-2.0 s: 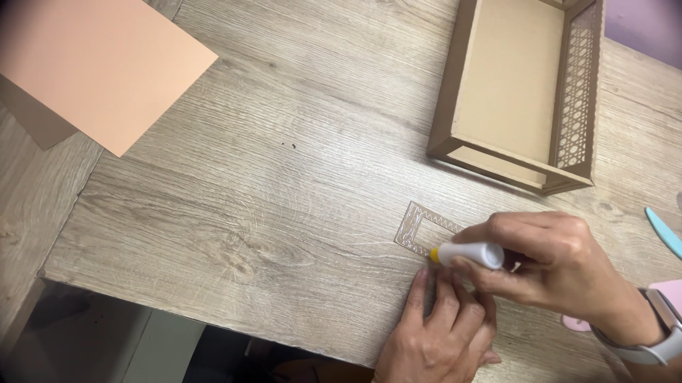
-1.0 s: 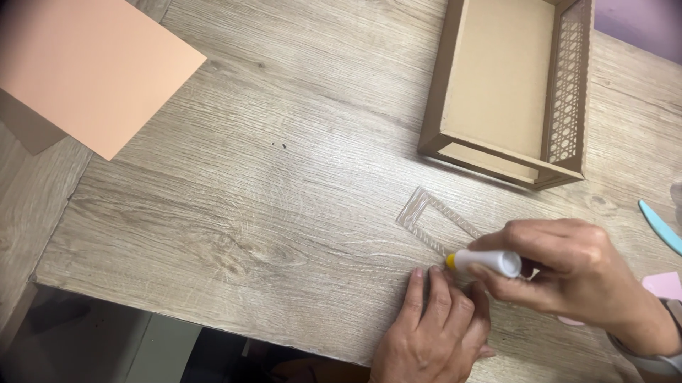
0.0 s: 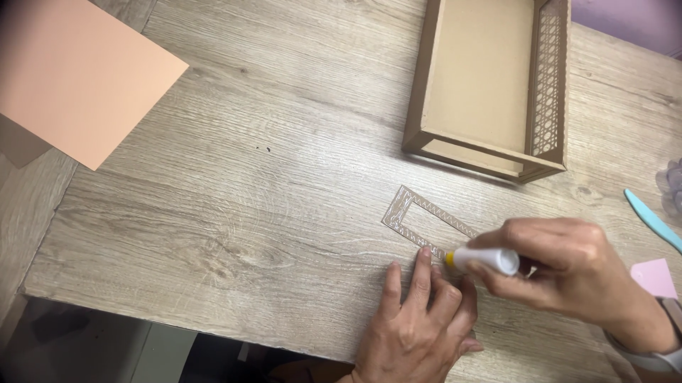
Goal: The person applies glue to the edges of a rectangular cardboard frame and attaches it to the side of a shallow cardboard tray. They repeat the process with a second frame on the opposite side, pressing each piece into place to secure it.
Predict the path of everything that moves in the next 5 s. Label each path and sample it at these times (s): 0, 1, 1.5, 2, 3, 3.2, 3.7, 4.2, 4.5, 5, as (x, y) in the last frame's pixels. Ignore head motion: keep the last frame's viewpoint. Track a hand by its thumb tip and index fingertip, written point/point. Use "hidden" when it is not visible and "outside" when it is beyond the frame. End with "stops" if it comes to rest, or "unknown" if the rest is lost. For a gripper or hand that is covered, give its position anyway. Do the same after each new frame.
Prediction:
small white glue bottle with yellow tip: (483, 261) (512, 280) (520, 290) (528, 298) outside outside outside stops
rectangular cardboard frame: (449, 238) (449, 241) (449, 241) (449, 242) (463, 239) (468, 251) (461, 255) (439, 278) (418, 379) outside
left hand: (476, 345)/(469, 282) (470, 342)/(464, 280) (468, 337)/(466, 282) (473, 339)/(465, 283) (495, 290)/(506, 284) (483, 266)/(501, 263) (402, 250)/(409, 231) (395, 318)/(392, 215) outside/(376, 320) outside
right hand: (470, 277)/(464, 255) (501, 291)/(498, 272) (509, 303)/(504, 281) (517, 309)/(514, 288) outside outside (641, 272)/(665, 255) (479, 349)/(510, 287) outside/(481, 353) outside

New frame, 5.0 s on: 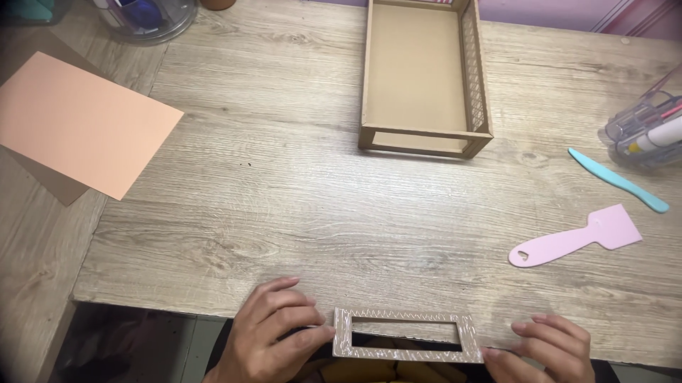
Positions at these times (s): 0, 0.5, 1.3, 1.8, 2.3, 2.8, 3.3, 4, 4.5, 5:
rectangular cardboard frame: (406, 335) (422, 244) (423, 146) (421, 144) (422, 141) (420, 142) stops
left hand: (331, 335)/(331, 332) (350, 233)/(338, 230) (359, 141)/(349, 133) (365, 132)/(362, 123) (366, 124)/(372, 123) (372, 126)/(374, 109) (371, 128)/(374, 109) (370, 126)/(368, 118) (371, 126)/(366, 118) (354, 139)/(361, 98)
right hand: (482, 346)/(491, 353) (508, 251)/(519, 243) (482, 158)/(491, 149) (483, 155)/(492, 148) (482, 146)/(494, 148) (479, 140)/(481, 126) (431, 132)/(430, 124) (458, 143)/(473, 139) (430, 136)/(442, 120) (476, 131)/(478, 127)

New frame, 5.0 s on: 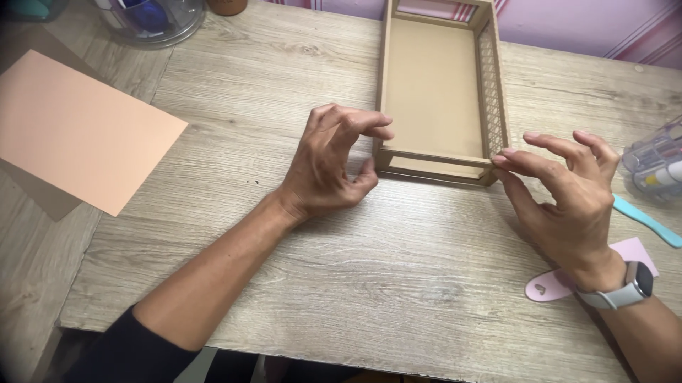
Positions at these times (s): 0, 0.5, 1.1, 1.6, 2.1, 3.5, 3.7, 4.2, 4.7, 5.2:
left hand: (372, 162)/(386, 123) (388, 153)/(394, 134) (390, 154)/(411, 138) (400, 156)/(421, 154) (405, 165)/(395, 175) (397, 151)/(409, 149) (397, 153)/(409, 150) (393, 158)/(404, 152) (399, 157)/(405, 148) (388, 152)/(391, 123)
right hand: (500, 161)/(505, 158) (499, 164)/(504, 161) (452, 182)/(459, 119) (452, 171)/(445, 156) (441, 193)/(422, 172) (440, 158)/(441, 151) (451, 161)/(449, 151) (471, 164)/(470, 157) (506, 167)/(510, 159) (503, 166)/(509, 160)

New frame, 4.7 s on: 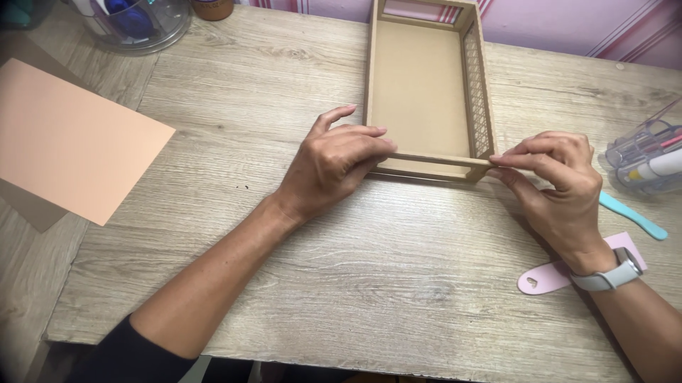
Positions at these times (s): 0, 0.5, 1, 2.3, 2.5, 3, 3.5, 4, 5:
left hand: (387, 159)/(392, 150) (376, 154)/(378, 126) (376, 158)/(391, 147) (374, 154)/(406, 140) (369, 149)/(393, 147) (371, 161)/(385, 151) (373, 158)/(374, 148) stops
right hand: (493, 166)/(496, 158) (490, 165)/(496, 159) (472, 176)/(483, 159) (475, 180)/(458, 144) (474, 182)/(465, 143) (492, 169)/(480, 157) (389, 162)/(400, 152) (419, 171)/(433, 158) (499, 171)/(486, 162)

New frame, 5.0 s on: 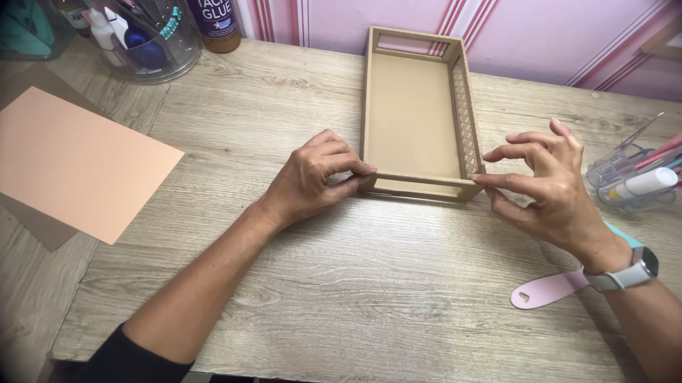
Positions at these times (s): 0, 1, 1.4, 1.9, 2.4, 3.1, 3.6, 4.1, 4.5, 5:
left hand: (368, 180)/(370, 173) (365, 178)/(372, 169) (367, 181)/(370, 172) (355, 185)/(366, 177) (356, 187)/(362, 177) (360, 189)/(363, 179) (359, 188)/(364, 178) (360, 186)/(363, 179) (362, 183)/(360, 180) (357, 187)/(361, 176)
right hand: (488, 190)/(475, 181) (372, 181)/(389, 175) (466, 191)/(465, 182) (411, 195)/(407, 172) (390, 195)/(390, 158) (382, 192)/(374, 142) (379, 193)/(372, 142) (380, 194)/(376, 145) (374, 195)/(372, 148) (423, 203)/(418, 152)

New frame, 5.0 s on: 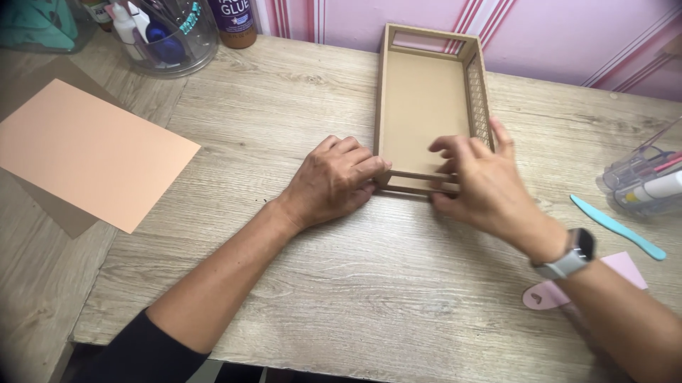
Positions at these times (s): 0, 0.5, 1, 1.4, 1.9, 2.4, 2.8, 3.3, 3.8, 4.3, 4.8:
left hand: (371, 183)/(376, 172) (373, 184)/(388, 163) (465, 207)/(470, 200) (489, 179)/(490, 182) (494, 182)/(486, 185) (475, 177)/(481, 172) (365, 184)/(363, 180) (366, 184)/(365, 186) (388, 173)/(389, 161) (384, 171)/(380, 169) (386, 171)/(383, 168)
right hand: (436, 201)/(433, 149) (482, 211)/(470, 139) (491, 201)/(492, 172) (505, 188)/(497, 169) (504, 194)/(505, 169) (511, 193)/(523, 184) (482, 194)/(499, 202) (483, 193)/(501, 208) (484, 188)/(500, 171) (414, 173)/(415, 170) (487, 189)/(489, 179)

